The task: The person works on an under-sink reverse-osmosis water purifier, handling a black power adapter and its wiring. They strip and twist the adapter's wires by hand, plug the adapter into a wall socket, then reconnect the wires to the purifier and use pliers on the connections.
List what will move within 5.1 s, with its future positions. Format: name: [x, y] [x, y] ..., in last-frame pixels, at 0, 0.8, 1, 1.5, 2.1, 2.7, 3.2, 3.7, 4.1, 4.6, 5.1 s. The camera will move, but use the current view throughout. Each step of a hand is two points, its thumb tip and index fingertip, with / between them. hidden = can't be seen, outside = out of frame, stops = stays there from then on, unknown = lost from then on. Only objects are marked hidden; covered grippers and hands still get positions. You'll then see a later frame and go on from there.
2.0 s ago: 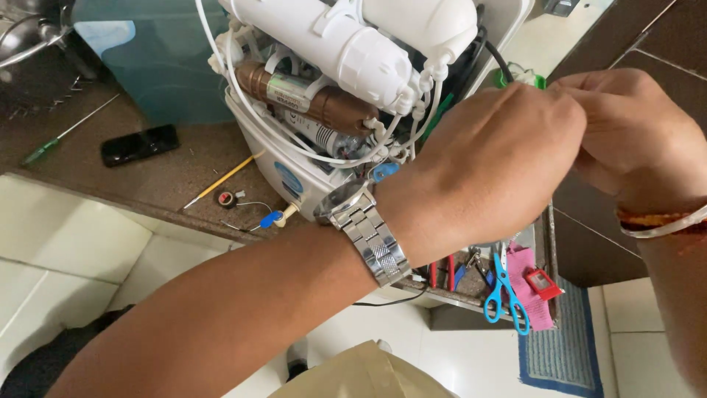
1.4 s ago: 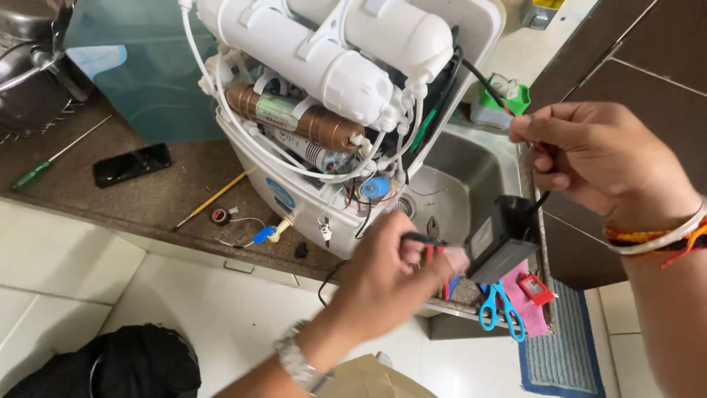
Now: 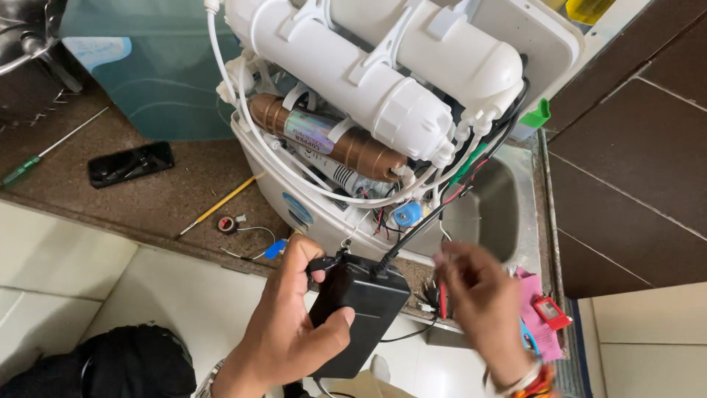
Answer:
black power adapter: [359, 315] [345, 312] [350, 317] [351, 319] [408, 329] [621, 358] [514, 344] [457, 325] [445, 327] [479, 296] [477, 328]
white wire with green taped joint: [444, 230] [518, 237] [556, 231] [561, 232] [646, 223] [456, 239] [469, 220] [469, 220] [469, 220] hidden hidden
crumpled piece of black tape: [320, 264] [315, 251] [319, 255] [321, 256] [372, 265] [585, 291] [477, 303] [429, 291] [419, 279] [457, 212] [452, 204]
strip of black electrical tape: hidden hidden hidden hidden hidden hidden hidden hidden [501, 195] [504, 175] [511, 189]
left hand: [345, 313]/[327, 270] [337, 303]/[320, 257] [339, 310]/[324, 264] [340, 310]/[325, 266] [380, 327]/[373, 277] [616, 349]/[563, 290] [505, 351]/[469, 307] [454, 339]/[419, 293] [429, 328]/[417, 290] [496, 241]/[465, 226] [500, 233]/[463, 214]
right hand: [441, 257]/[448, 243] [519, 252]/[522, 253] [558, 247]/[559, 248] [566, 251]/[561, 250] [655, 248]/[664, 253] [431, 270]/[435, 259] [522, 344]/[523, 331] [590, 199]/[558, 216] [514, 206]/[501, 207] [520, 187]/[504, 186] [534, 187]/[517, 194]

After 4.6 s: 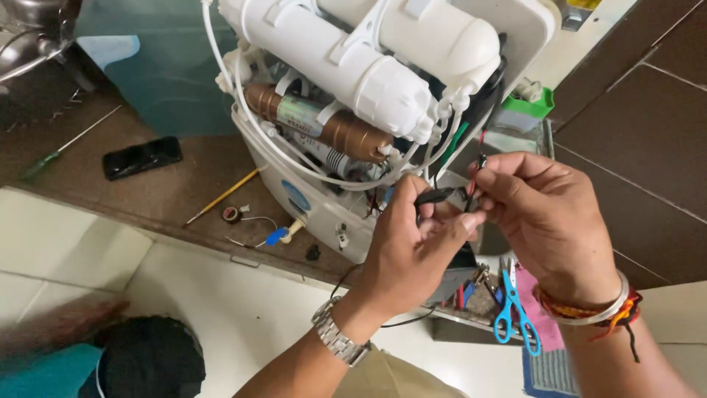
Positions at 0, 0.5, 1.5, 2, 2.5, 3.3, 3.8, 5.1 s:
black power adapter: [453, 275] [450, 306] [450, 253] [453, 254] [447, 249] [433, 256] [425, 260] [424, 248]
crumpled piece of black tape: [433, 196] [429, 188] [412, 155] [417, 165] [415, 164] [428, 201] [414, 174] [412, 182]
strip of black electrical tape: [481, 163] [487, 177] [491, 182] [480, 183] [475, 178] hidden hidden [458, 183]
left hand: [468, 223]/[441, 209] [472, 215]/[440, 198] [467, 180]/[428, 166] [462, 189]/[430, 181] [459, 187]/[428, 175] [452, 199]/[442, 187] [445, 187]/[414, 181] [446, 186]/[425, 192]
right hand: [495, 173]/[481, 173] [508, 174]/[493, 181] [506, 170]/[501, 180] [497, 190]/[487, 190] [487, 185]/[479, 187] [465, 179]/[461, 185] [486, 184]/[484, 190] [481, 180]/[467, 187]

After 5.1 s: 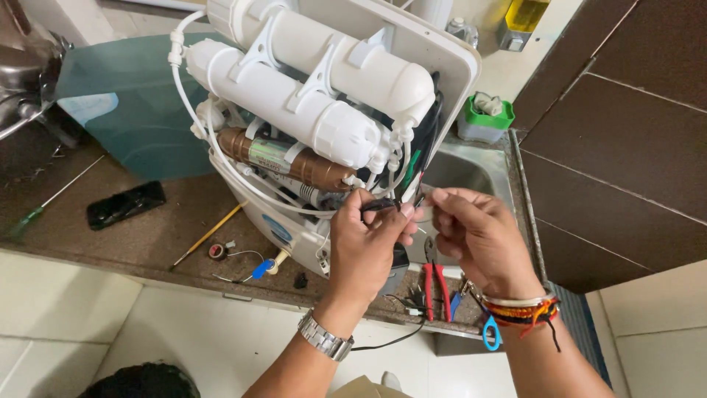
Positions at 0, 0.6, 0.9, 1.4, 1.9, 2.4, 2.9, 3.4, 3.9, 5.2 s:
black power adapter: [395, 265] [395, 276] [403, 271] [402, 275] [395, 282] [411, 278] hidden hidden hidden hidden
crumpled piece of black tape: [377, 205] [388, 202] [382, 202] [386, 199] [390, 199] [403, 211] [406, 215] [410, 221] [406, 220] [399, 206]
strip of black electrical tape: [421, 200] [424, 201] [425, 198] [429, 201] [430, 207] hidden hidden hidden [430, 219] [441, 228]
left hand: [408, 206]/[391, 212] [415, 214]/[390, 213] [414, 215]/[391, 207] [416, 210]/[391, 206] [423, 217]/[402, 202] [432, 223]/[401, 223] [429, 225]/[408, 219] [432, 225]/[405, 227] [428, 223]/[402, 226] [432, 220]/[408, 210]
right hand: [442, 195]/[430, 203] [434, 208]/[431, 205] [433, 205]/[430, 206] [439, 205]/[437, 210] [447, 209]/[445, 209] [443, 210]/[444, 215] [427, 198]/[430, 212] [434, 214]/[441, 213] [440, 208]/[450, 217] [449, 234]/[445, 241]

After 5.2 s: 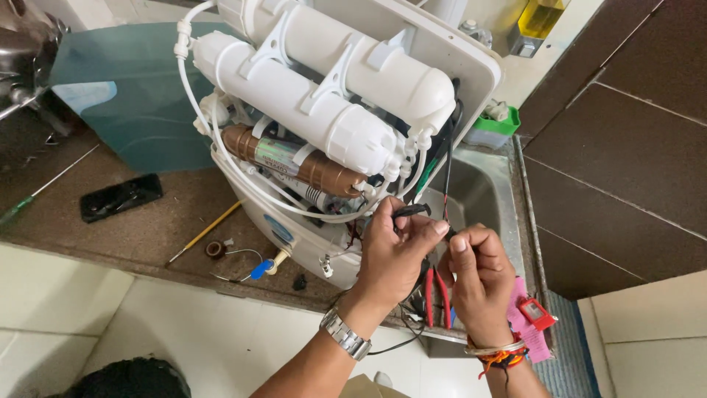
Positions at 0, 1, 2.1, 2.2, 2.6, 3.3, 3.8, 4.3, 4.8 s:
crumpled piece of black tape: [409, 210] [400, 198] [397, 198] [399, 199] [401, 205] [403, 202] [379, 208] [379, 216] [369, 219]
strip of black electrical tape: [451, 234] [446, 234] [445, 246] [451, 246] [455, 253] [474, 305] hidden hidden hidden
left hand: [443, 226]/[417, 214] [433, 208]/[406, 208] [427, 206]/[401, 207] [426, 206]/[404, 208] [443, 233]/[407, 217] [431, 227]/[407, 214] [412, 240]/[387, 223] [413, 250]/[388, 227] [414, 246]/[381, 224]
right hand: [459, 240]/[454, 247] [457, 247]/[455, 254] [455, 267]/[455, 276] [462, 271]/[461, 279] [471, 273]/[470, 282] [498, 316]/[492, 330] [444, 296]/[447, 291] [407, 294]/[414, 295] [420, 298]/[419, 292]

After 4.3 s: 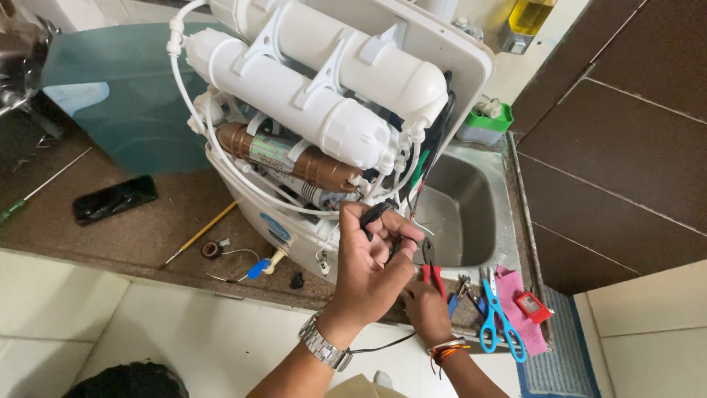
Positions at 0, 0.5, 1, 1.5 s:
crumpled piece of black tape: [373, 213] [363, 217] [363, 217] [358, 212]
left hand: [407, 247]/[382, 224] [408, 242]/[376, 221] [406, 242]/[374, 222] [387, 225]/[370, 216]
right hand: [404, 293]/[412, 293] [418, 296]/[416, 290] [421, 295]/[423, 282] [425, 301]/[428, 298]

